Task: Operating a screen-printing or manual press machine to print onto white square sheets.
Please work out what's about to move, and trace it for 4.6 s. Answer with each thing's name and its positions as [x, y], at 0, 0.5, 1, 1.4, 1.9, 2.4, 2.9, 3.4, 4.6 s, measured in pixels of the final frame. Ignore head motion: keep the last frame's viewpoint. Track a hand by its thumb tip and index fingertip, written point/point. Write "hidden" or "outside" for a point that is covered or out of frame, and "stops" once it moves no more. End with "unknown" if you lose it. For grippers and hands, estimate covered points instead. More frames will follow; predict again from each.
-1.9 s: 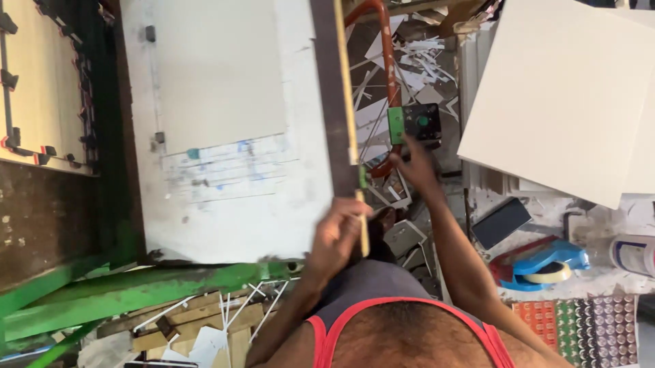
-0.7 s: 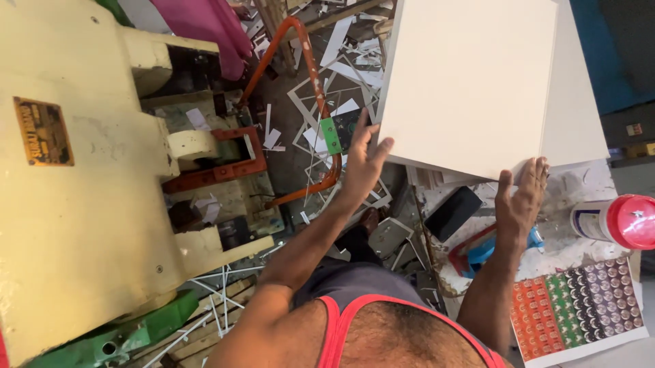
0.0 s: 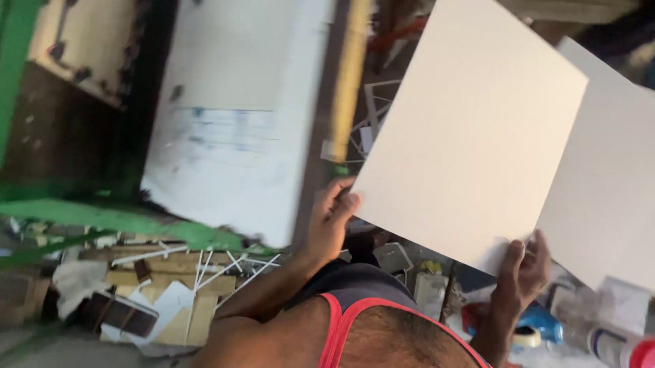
white square sheet: [473, 138] [319, 46] [288, 53] [264, 42] stops
white square sheet: [604, 169] [604, 169] [604, 169] [604, 169] [604, 169] [604, 169] [604, 169] [569, 157] [520, 167]
left hand: [356, 196]/[362, 185] [246, 101]/[235, 85] [217, 99]/[186, 84] [287, 151]/[283, 137] [335, 222]/[341, 206] [391, 254]/[401, 245] [420, 223]/[429, 218] [447, 190]/[441, 163] [426, 196]/[428, 191]
right hand: [514, 241]/[531, 231] [378, 114]/[389, 100] [434, 157]/[442, 140] [408, 171]/[410, 159] [409, 158]/[434, 144] [426, 168]/[445, 138] [573, 126]/[604, 100] [549, 255]/[591, 262] [443, 186]/[480, 148]

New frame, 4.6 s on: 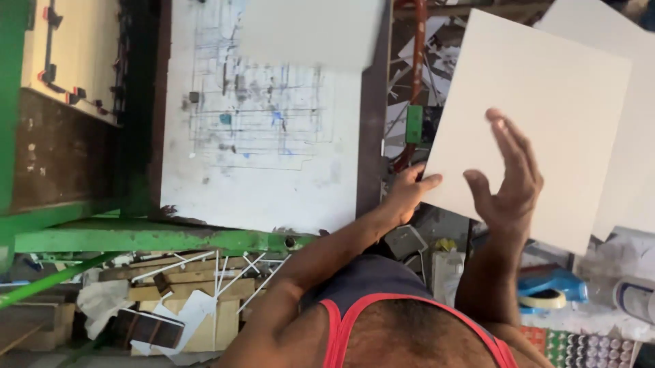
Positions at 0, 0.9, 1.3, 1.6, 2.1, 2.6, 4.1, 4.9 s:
white square sheet: [532, 131] [271, 48] [254, 61] [230, 50] hidden hidden hidden hidden
white square sheet: [619, 41] [619, 41] [619, 41] [619, 41] [619, 41] [613, 101] [224, 33] [224, 40]
left hand: [438, 174]/[438, 168] [208, 87]/[174, 84] [196, 106]/[163, 100] [215, 122]/[197, 107] [397, 173]/[405, 164] [467, 140]/[454, 121] [195, 110]/[188, 101] [188, 107]/[176, 96]
right hand: [465, 165]/[499, 119] [406, 111]/[421, 95] [411, 123]/[429, 108] [412, 136]/[427, 119] [417, 190]/[415, 175] [559, 200]/[605, 199] [329, 90]/[339, 77] [393, 124]/[406, 115]

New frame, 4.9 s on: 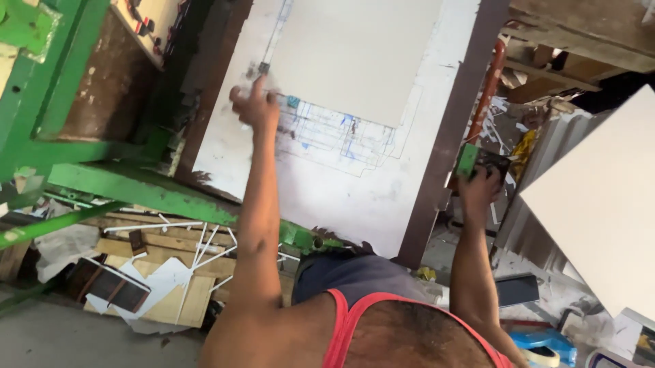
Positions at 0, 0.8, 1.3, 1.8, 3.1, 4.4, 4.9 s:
white square sheet: [350, 49] [367, 57] hidden hidden hidden hidden hidden
white square sheet: [604, 199] [604, 199] [631, 203] [651, 205] [459, 80] [407, 84] [407, 84]
left hand: [272, 94]/[265, 79] [479, 265]/[488, 266] [534, 205]/[526, 182] [537, 196]/[529, 166] [326, 112]/[320, 98] [413, 237]/[423, 228] [479, 228]/[485, 225]
right hand: [462, 170]/[477, 167] [540, 221]/[581, 196] [621, 288]/outside [605, 283]/[640, 286] [470, 177]/[490, 162] [471, 177]/[483, 173] [464, 234]/[467, 219]

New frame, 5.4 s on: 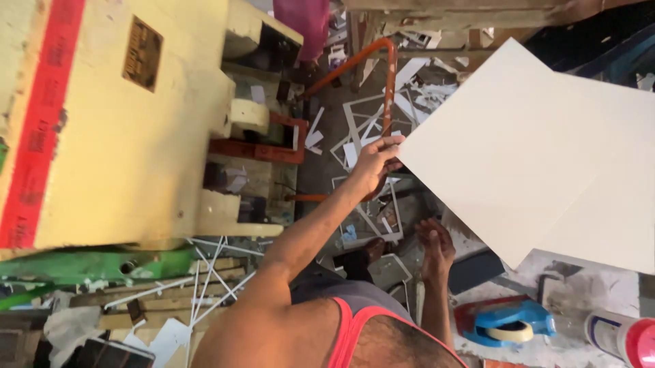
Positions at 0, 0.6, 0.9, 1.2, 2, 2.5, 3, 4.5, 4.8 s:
white square sheet: [510, 151] [453, 156] [370, 151] [323, 143] [228, 96] [227, 87] [231, 76] [186, 103] [186, 103]
left hand: [397, 148]/[402, 141] [348, 186]/[355, 179] [273, 197]/[285, 184] [223, 194]/[234, 180] [176, 158]/[180, 146] [188, 163]/[180, 143] [211, 177]/[182, 155] [177, 157]/[142, 146] [273, 210]/[278, 197]
right hand: [432, 232]/[429, 220] [394, 208]/[402, 193] [362, 194]/[368, 171] [347, 181]/[341, 145] [312, 162]/[330, 138] [322, 175]/[341, 141] [318, 181]/[327, 153] [365, 160]/[384, 143] [383, 163]/[401, 147]

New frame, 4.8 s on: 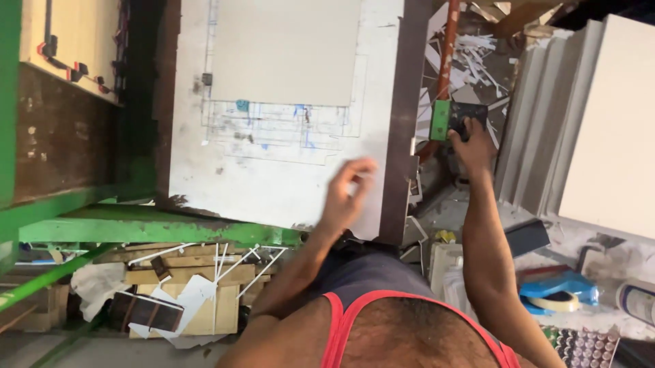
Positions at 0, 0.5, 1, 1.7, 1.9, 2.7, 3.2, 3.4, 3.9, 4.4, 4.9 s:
white square sheet: [616, 128] [616, 128] [626, 134] [619, 129] [617, 121] [480, 116] [425, 100] [393, 79] [344, 27] [291, 40] [299, 36]
left hand: [369, 177]/[373, 164] [485, 247]/[494, 242] [508, 164]/[497, 147] [496, 155]/[488, 128] [516, 165]/[506, 131] [387, 155]/[380, 131] [323, 150]/[322, 134] [301, 136]/[297, 128] [244, 55]/[238, 45] [214, 83]/[181, 69] [413, 217]/[419, 211]
right hand: [449, 131]/[471, 115] [611, 183]/[638, 170] [639, 211]/outside [595, 229]/[633, 220] [583, 224]/[616, 212] [510, 229]/[517, 209] [466, 204]/[477, 181] [449, 185]/[463, 155] [432, 120]/[457, 104] [436, 137]/[456, 120] [433, 152]/[465, 129]

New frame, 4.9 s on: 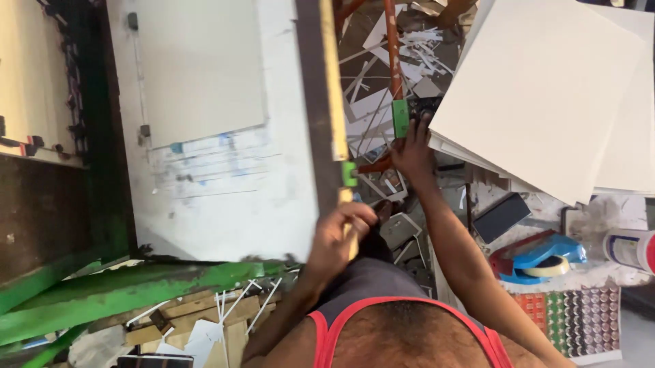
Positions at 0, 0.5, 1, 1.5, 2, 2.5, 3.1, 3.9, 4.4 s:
white square sheet: [540, 97] [540, 97] [523, 86] [511, 91] [408, 110] [274, 58] [205, 67] [157, 84] [157, 84]
left hand: [363, 223]/[368, 216] [384, 166]/[389, 157] [420, 133]/[406, 117] [412, 149]/[405, 144] [312, 190]/[312, 186] [198, 149]/[195, 148] [159, 126]/[134, 128] [342, 232]/[340, 214] [234, 207]/[216, 189]
right hand: [391, 149]/[414, 120] [407, 193]/[398, 175] [534, 180]/[571, 171] [535, 190]/[556, 181] [466, 211]/[464, 194] [354, 130]/[367, 110] [370, 108]/[385, 95] [376, 149]/[390, 120] [379, 150]/[390, 123]

